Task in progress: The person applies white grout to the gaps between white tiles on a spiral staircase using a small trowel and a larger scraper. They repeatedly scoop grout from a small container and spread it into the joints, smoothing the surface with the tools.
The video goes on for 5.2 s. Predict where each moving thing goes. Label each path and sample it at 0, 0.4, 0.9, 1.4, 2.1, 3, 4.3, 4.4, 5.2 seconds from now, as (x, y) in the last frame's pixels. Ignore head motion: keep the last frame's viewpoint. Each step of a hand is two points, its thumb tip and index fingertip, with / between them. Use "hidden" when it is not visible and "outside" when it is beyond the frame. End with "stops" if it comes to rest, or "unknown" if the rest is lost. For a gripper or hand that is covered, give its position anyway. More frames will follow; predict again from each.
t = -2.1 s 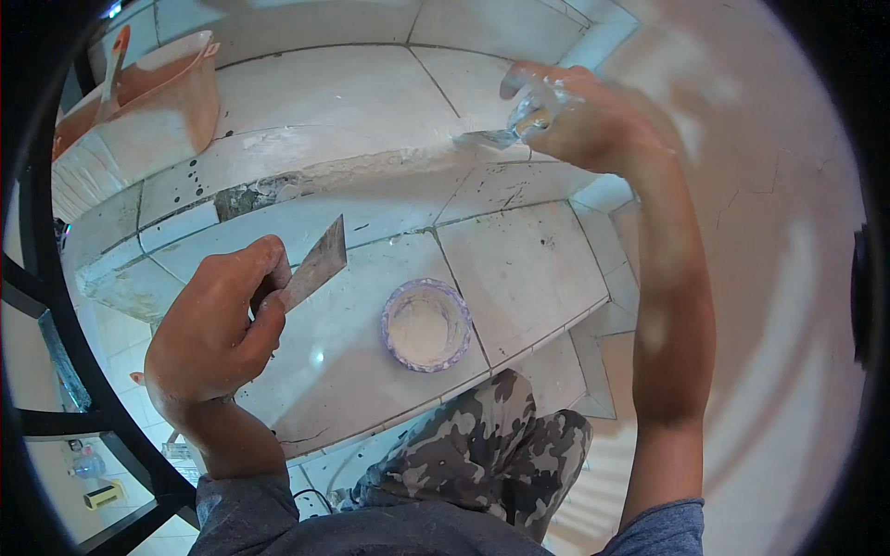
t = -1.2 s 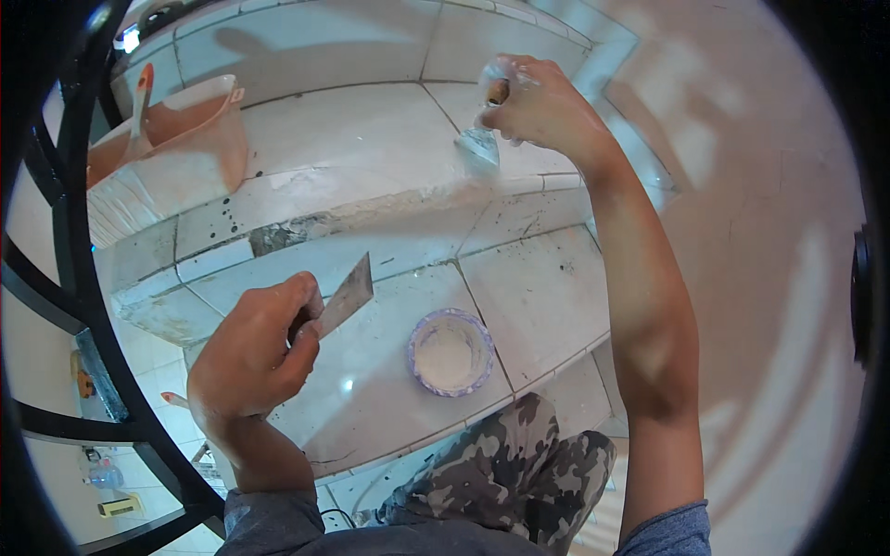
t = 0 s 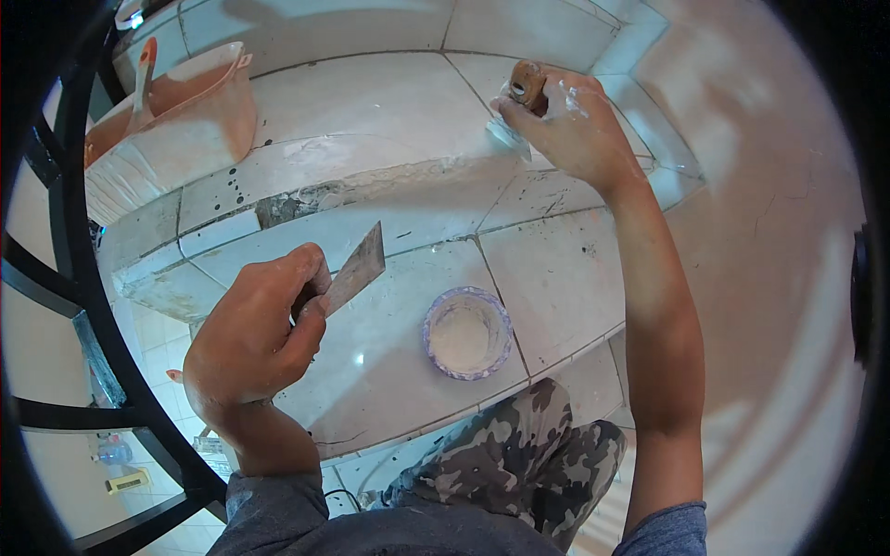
putty knife with wooden handle: (516, 111) (455, 107) (501, 80) (407, 102) (360, 103) (314, 131) (587, 137) (590, 141) (555, 221)
grey metal scraper: (334, 292) (329, 292) (337, 294) (341, 295) (338, 300) (344, 308) (332, 303) (333, 303) (336, 296)
left hand: (312, 307)/(314, 299) (309, 314)/(313, 300) (318, 317)/(320, 302) (323, 318)/(322, 301) (322, 323)/(322, 302) (327, 330)/(328, 316) (315, 324)/(318, 312) (314, 324)/(317, 311) (313, 313)/(315, 306)
right hand: (500, 100)/(521, 102) (436, 93)/(468, 91) (498, 68)/(515, 64) (410, 100)/(421, 81) (381, 105)/(387, 99) (326, 133)/(327, 132) (600, 131)/(601, 125) (613, 130)/(615, 124) (543, 224)/(547, 222)

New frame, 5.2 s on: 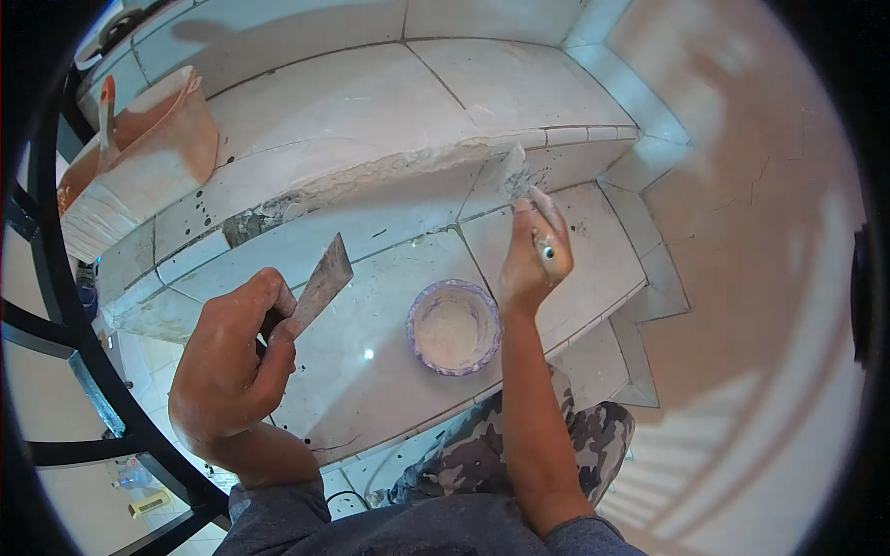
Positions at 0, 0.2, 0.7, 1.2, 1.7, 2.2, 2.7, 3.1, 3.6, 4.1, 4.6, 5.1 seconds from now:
putty knife with wooden handle: (530, 203) (482, 221) (419, 246) (394, 264) (483, 246) (546, 235) (560, 303) (591, 374) (620, 345) (585, 351) (586, 346) (568, 304)
grey metal scraper: (302, 309) (301, 310) (299, 314) (289, 313) (284, 307) (330, 264) (423, 322) (437, 362) (467, 289) (491, 325) (485, 325) (418, 252)
left hand: (282, 329)/(282, 322) (283, 328)/(281, 324) (280, 330)/(281, 328) (271, 330)/(270, 327) (267, 330)/(267, 319) (308, 269)/(315, 273) (423, 311)/(453, 311) (440, 347)/(461, 346) (461, 298)/(470, 288) (477, 335)/(486, 314) (468, 342)/(490, 317) (385, 274)/(415, 247)
right hand: (517, 208)/(522, 205) (476, 224)/(480, 214) (416, 256)/(422, 239) (395, 269)/(406, 248) (482, 250)/(489, 232) (541, 257)/(550, 227) (566, 344)/(593, 330) (603, 416)/(618, 404) (617, 361)/(632, 349) (582, 361)/(597, 351) (588, 355)/(599, 345) (579, 317)/(586, 299)

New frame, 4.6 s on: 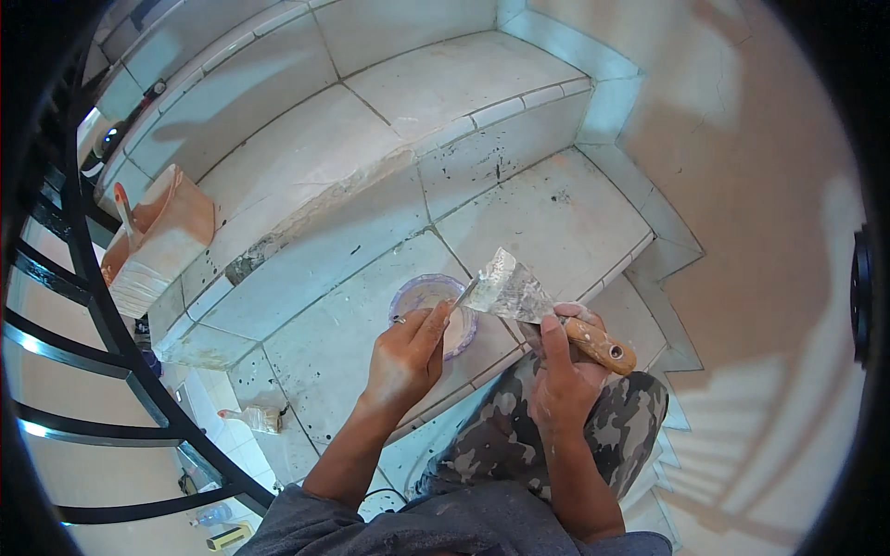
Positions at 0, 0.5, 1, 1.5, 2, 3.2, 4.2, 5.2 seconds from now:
putty knife with wooden handle: (545, 313) (505, 273) (408, 233) (391, 202) (345, 170) (382, 126) (364, 121) (363, 138)
grey metal scraper: (448, 310) (371, 258) (179, 250) (169, 260) (167, 266) (177, 266) (184, 260) (182, 272)
left hand: (438, 328)/(448, 302) (351, 282)/(364, 254) (177, 268)/(167, 248) (163, 282)/(153, 262) (161, 286)/(151, 264) (170, 290)/(162, 267) stops
right hand: (547, 322)/(561, 309) (516, 284)/(526, 265) (410, 239)/(417, 223) (386, 205)/(391, 193) (339, 163)/(353, 162) (361, 120)/(393, 122) (339, 114)/(375, 113) (353, 116)/(382, 108)

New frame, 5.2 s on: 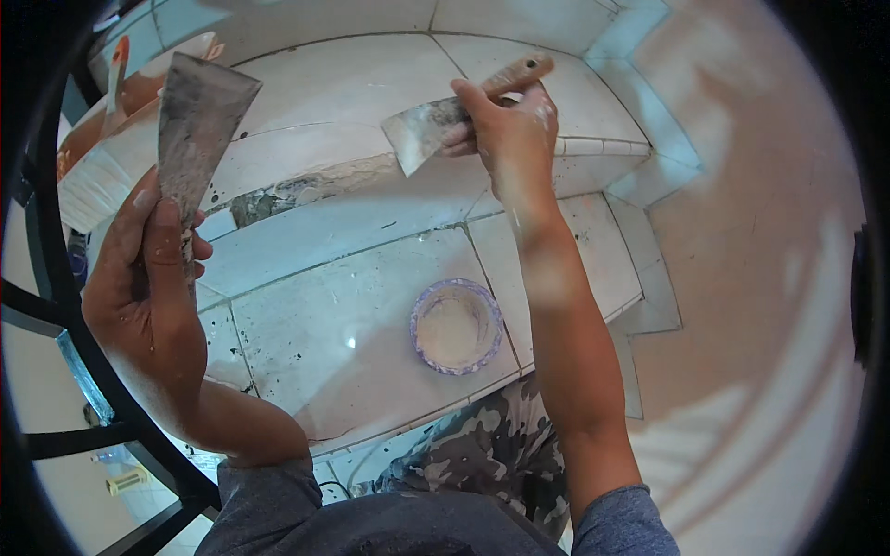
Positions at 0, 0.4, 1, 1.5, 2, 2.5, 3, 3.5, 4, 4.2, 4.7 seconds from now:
putty knife with wooden handle: (463, 110) (541, 125) (554, 132) (556, 143) (573, 144) (540, 80) (545, 116) (584, 137) (573, 123) (545, 118) (546, 130)
grey metal scraper: (184, 192) (177, 193) (168, 193) stops
left hand: (163, 214)/(158, 173) (160, 215)/(154, 176) (146, 221)/(147, 180) (151, 218)/(147, 179) (144, 222)/(140, 183) (147, 220)/(143, 182) (144, 224)/(142, 184) stops
right hand: (470, 83)/(497, 90) (545, 103)/(558, 114) (557, 106)/(571, 114) (565, 123)/(574, 133) (579, 120)/(590, 133) (545, 72)/(551, 58) (560, 113)/(562, 95) (582, 134)/(612, 115) (569, 119)/(602, 96) (541, 116)/(569, 87) (549, 131)/(569, 111)

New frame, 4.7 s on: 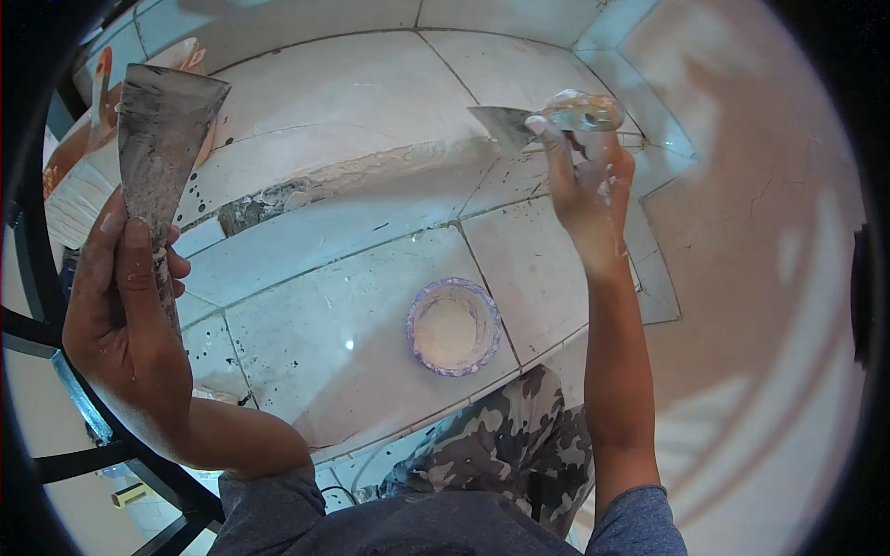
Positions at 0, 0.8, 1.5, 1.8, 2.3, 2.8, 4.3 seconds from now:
putty knife with wooden handle: (540, 122) (555, 199) (543, 172) (547, 176) (566, 203) (550, 195) (476, 255)
right hand: (543, 123)/(563, 102) (539, 206)/(567, 197) (538, 190)/(552, 172) (542, 194)/(555, 174) (560, 213)/(568, 195) (549, 212)/(552, 195) (484, 269)/(486, 255)

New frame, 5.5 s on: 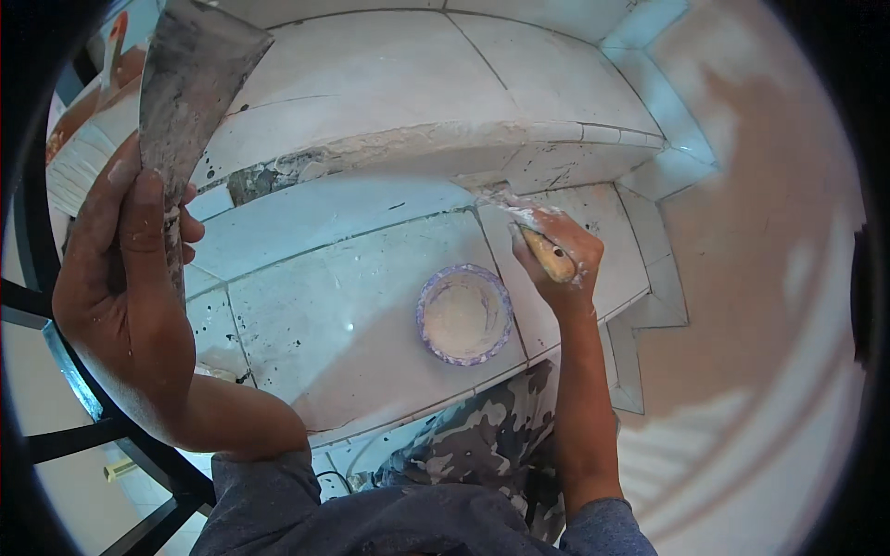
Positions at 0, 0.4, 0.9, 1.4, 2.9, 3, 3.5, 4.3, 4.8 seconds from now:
putty knife with wooden handle: (515, 218) (568, 208) (551, 185) (546, 193) (623, 120) (629, 109) (552, 55) (562, 72) (587, 123)
right hand: (516, 235)/(522, 215) (570, 224)/(583, 207) (574, 193)/(564, 186) (572, 200)/(564, 194) (638, 98)/(638, 104) (640, 87)/(651, 89) (553, 40)/(575, 16) (566, 66)/(580, 38) (590, 125)/(608, 109)

